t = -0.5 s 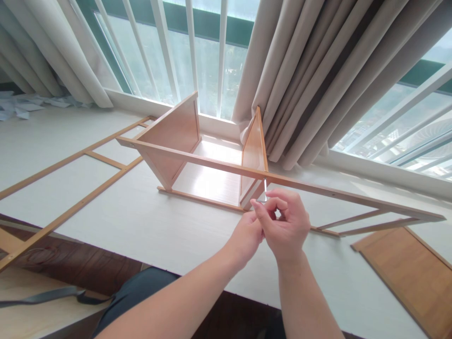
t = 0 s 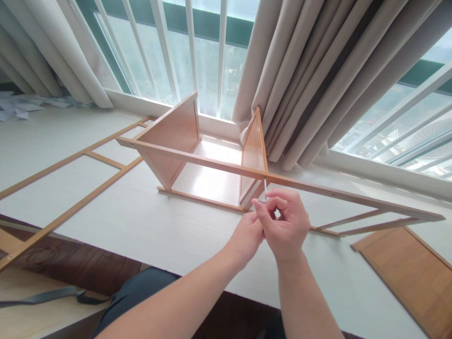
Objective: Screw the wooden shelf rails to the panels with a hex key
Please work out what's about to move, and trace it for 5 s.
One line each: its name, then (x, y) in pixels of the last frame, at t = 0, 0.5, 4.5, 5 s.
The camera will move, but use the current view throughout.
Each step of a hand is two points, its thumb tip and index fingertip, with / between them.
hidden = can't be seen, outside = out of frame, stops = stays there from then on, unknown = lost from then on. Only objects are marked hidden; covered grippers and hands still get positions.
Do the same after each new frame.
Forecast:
left hand: (274, 210)/(267, 227) (273, 210)/(267, 227) (274, 220)/(267, 231) (275, 222)/(265, 233)
right hand: (256, 202)/(266, 199) (256, 202)/(266, 200) (267, 200)/(270, 201) (270, 199)/(269, 210)

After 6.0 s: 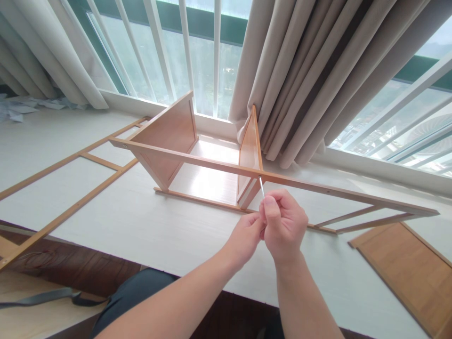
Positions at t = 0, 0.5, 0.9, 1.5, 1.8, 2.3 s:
left hand: (271, 219)/(260, 232) (270, 217)/(260, 232) (264, 211)/(258, 227) (263, 181)/(257, 200) (264, 185)/(262, 199) (262, 181)/(264, 193)
right hand: (267, 197)/(263, 210) (268, 198)/(263, 211) (268, 199)/(263, 211) (262, 201)/(259, 212) (259, 204)/(263, 216) (249, 206)/(262, 211)

